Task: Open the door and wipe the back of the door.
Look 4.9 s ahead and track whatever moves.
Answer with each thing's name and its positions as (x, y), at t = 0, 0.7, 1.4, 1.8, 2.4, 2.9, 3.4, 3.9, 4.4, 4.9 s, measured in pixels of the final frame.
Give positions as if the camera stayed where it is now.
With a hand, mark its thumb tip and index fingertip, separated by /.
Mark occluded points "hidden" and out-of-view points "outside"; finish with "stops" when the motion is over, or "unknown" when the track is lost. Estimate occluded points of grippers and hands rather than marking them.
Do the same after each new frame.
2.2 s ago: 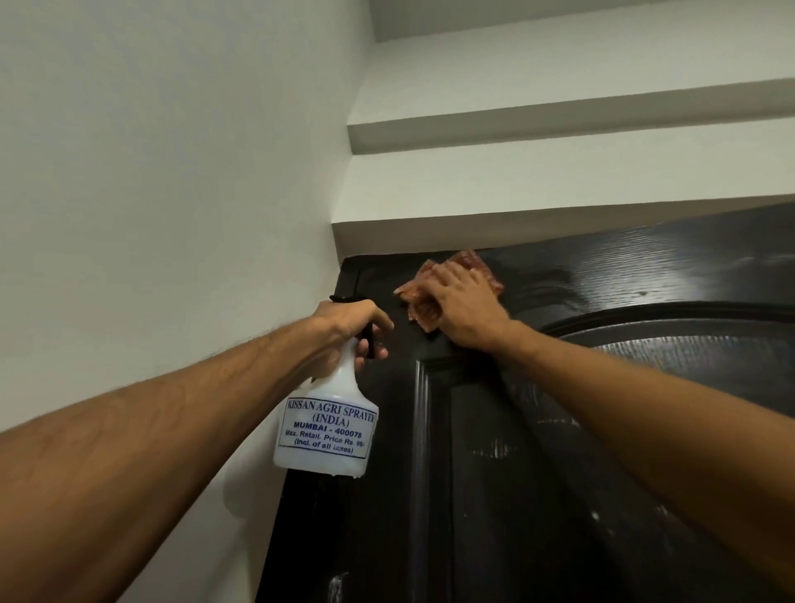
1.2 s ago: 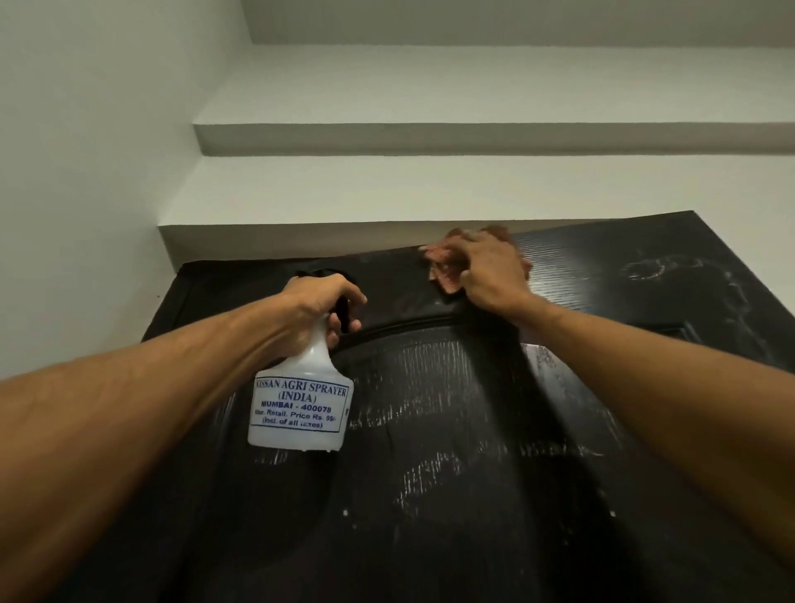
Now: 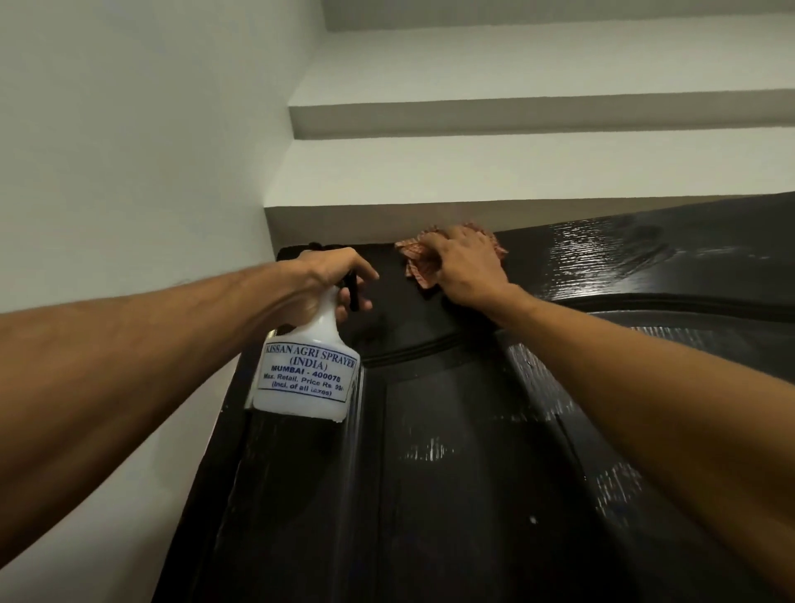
white spray bottle with black trigger: (309, 363) (432, 397) (644, 379) (688, 363) (622, 386) (746, 388) outside (733, 311) (580, 319) (543, 345)
red checkered cloth: (448, 256) (601, 262) outside outside (710, 282) outside outside (783, 244) (677, 254) (732, 238)
left hand: (372, 280)/(362, 285) (491, 306)/(483, 310) (695, 275)/(691, 285) (739, 259)/(739, 275) (683, 275)/(676, 294) outside outside (785, 215)/(782, 230) (649, 223)/(633, 239) (616, 244)/(602, 259)
right hand: (439, 267)/(424, 236) (602, 279)/(568, 240) outside/(763, 197) outside (720, 295)/(666, 261) outside outside (777, 264)/(731, 238) (679, 260)/(638, 241) (724, 251)/(690, 212)

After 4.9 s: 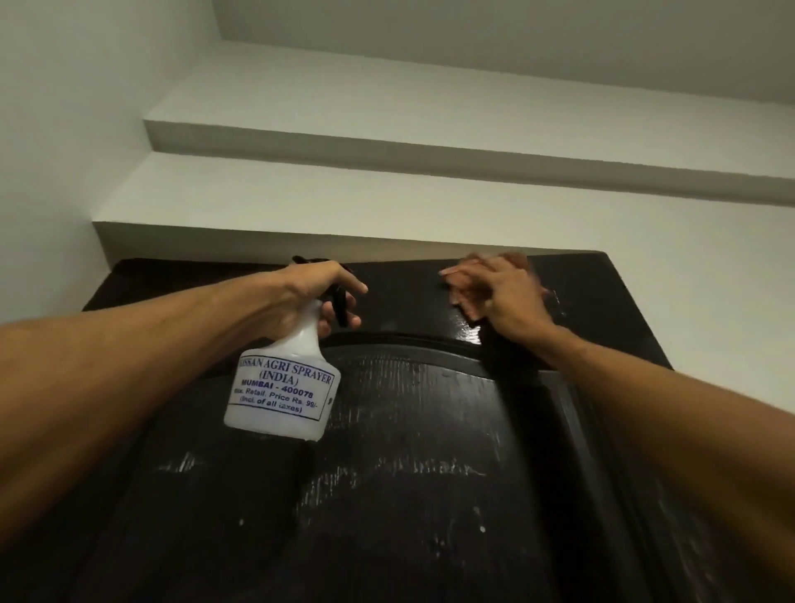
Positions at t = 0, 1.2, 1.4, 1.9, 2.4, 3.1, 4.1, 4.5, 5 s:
white spray bottle with black trigger: (286, 375) (383, 407) (311, 401) (140, 391) (45, 398) outside outside (295, 496) (539, 526)
red checkered cloth: (489, 287) (532, 325) (450, 332) (356, 301) (252, 303) (171, 291) (250, 367) (483, 356) (653, 370)
left hand: (362, 293)/(350, 304) (447, 324)/(436, 335) (381, 316)/(366, 328) (231, 304)/(217, 316) (138, 312)/(124, 326) (84, 312)/(84, 321) (115, 381)/(101, 398) (378, 383)/(365, 390) (610, 417)/(600, 427)
right hand: (483, 298)/(464, 262) (531, 341)/(506, 300) (441, 351)/(419, 310) (346, 318)/(330, 291) (237, 320)/(223, 294) (138, 302)/(135, 282) (256, 381)/(228, 357) (492, 354)/(458, 329) (654, 377)/(629, 340)

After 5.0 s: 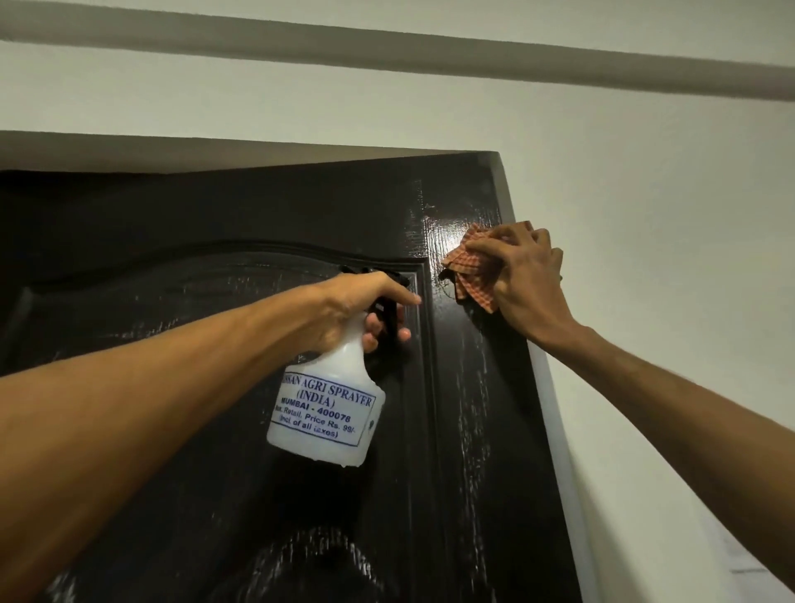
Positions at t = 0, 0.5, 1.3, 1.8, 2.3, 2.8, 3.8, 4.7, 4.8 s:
white spray bottle with black trigger: (330, 395) (341, 413) (241, 405) (187, 398) (104, 385) (12, 403) outside outside outside
red checkered cloth: (489, 267) (492, 280) (419, 302) (375, 274) (278, 287) (284, 281) (7, 334) outside outside
left hand: (416, 307)/(401, 316) (431, 320)/(414, 330) (328, 305)/(315, 313) (271, 299)/(270, 304) (196, 286)/(190, 293) (115, 298)/(106, 302) outside outside outside
right hand: (490, 274)/(472, 240) (486, 290)/(476, 250) (395, 330)/(388, 278) (358, 286)/(359, 250) (274, 293)/(259, 250) (270, 290)/(269, 248) outside outside outside

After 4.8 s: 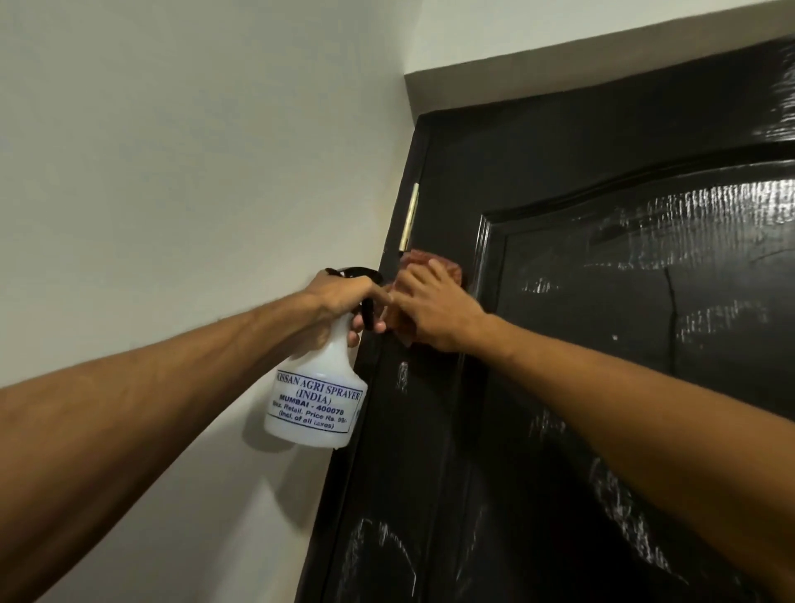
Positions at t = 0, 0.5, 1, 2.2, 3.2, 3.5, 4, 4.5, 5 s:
white spray bottle with black trigger: (319, 387) (313, 447) (326, 434) outside outside outside outside outside outside
red checkered cloth: (421, 296) (404, 440) (477, 343) outside outside outside outside outside outside
left hand: (389, 298)/(390, 306) (390, 352)/(386, 361) (409, 334)/(403, 343) outside outside outside outside outside outside
right hand: (400, 329)/(385, 285) (412, 471)/(372, 439) (487, 351)/(459, 325) outside outside outside outside outside outside

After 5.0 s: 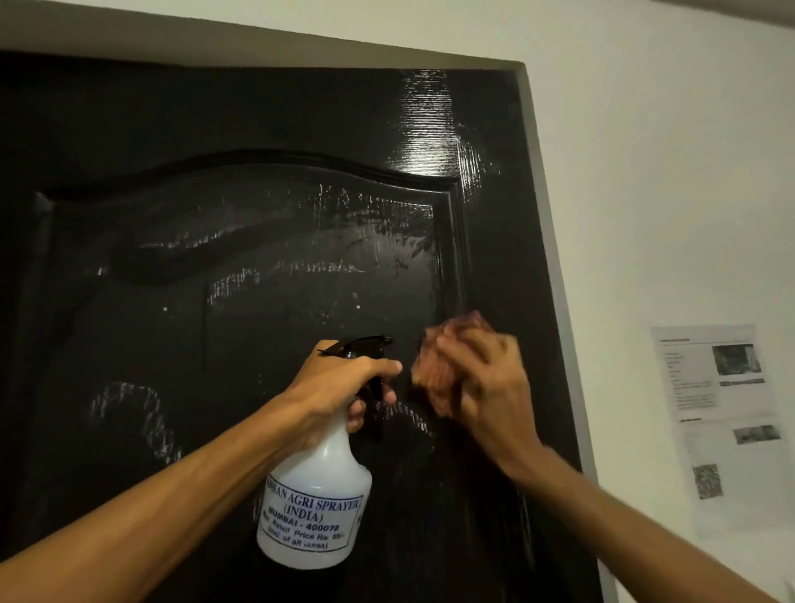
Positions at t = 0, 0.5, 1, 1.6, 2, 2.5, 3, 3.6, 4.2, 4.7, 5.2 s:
white spray bottle with black trigger: (317, 487) (236, 453) (197, 422) (114, 423) (21, 426) outside outside outside (203, 500) outside outside
red checkered cloth: (456, 364) (412, 267) (370, 258) (287, 286) (205, 286) (112, 236) (131, 286) (215, 445) (402, 286) (385, 448) (254, 504)
left hand: (398, 368)/(391, 385) (319, 335)/(311, 352) (281, 309)/(274, 317) (206, 296)/(194, 318) (127, 293)/(121, 311) (7, 302)/(7, 317) outside (120, 363)/(113, 380) (287, 371)/(282, 384) (299, 451)/(284, 478) (136, 497)/(127, 513)
right hand: (456, 374)/(443, 340) (401, 286)/(400, 246) (341, 279)/(347, 237) (282, 301)/(258, 274) (201, 309)/(163, 275) (90, 267)/(70, 228) (113, 326)/(92, 284) (227, 469)/(175, 444) (397, 299)/(387, 263) (373, 491)/(358, 434) (264, 551)/(214, 505)

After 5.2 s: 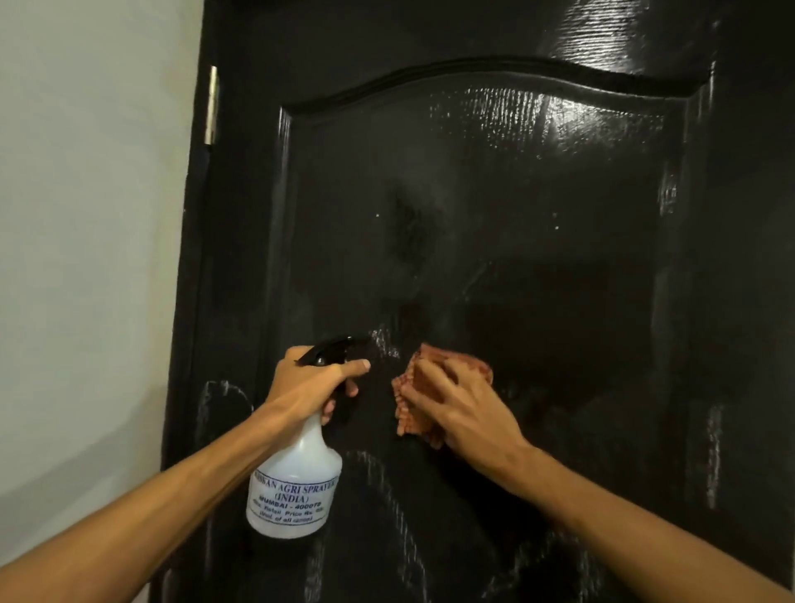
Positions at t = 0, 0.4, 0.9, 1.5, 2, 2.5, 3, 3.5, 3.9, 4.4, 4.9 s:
white spray bottle with black trigger: (297, 470) (211, 483) (155, 483) (101, 509) (74, 557) (110, 567) (179, 548) (276, 563) (368, 561) (454, 584) (573, 595)
red checkered cloth: (437, 393) (352, 397) (297, 306) (211, 352) (199, 486) (250, 457) (339, 402) (468, 350) (563, 361) (606, 409) (712, 418)
left hand: (366, 364)/(357, 375) (280, 373)/(275, 381) (223, 375)/(218, 384) (165, 402)/(161, 410) (147, 437)/(142, 448) (182, 443)/(175, 453) (251, 430)/(245, 438) (338, 449)/(331, 455) (421, 449)/(414, 461) (502, 470)/(496, 481) (644, 483)/(629, 500)
right hand: (443, 431)/(408, 386) (356, 415)/(327, 394) (295, 329)/(270, 293) (200, 388)/(176, 357) (202, 513)/(177, 493) (253, 471)/(233, 459) (346, 431)/(315, 400) (463, 382)/(444, 340) (553, 388)/(544, 343) (584, 435)/(590, 386) (679, 442)/(703, 386)

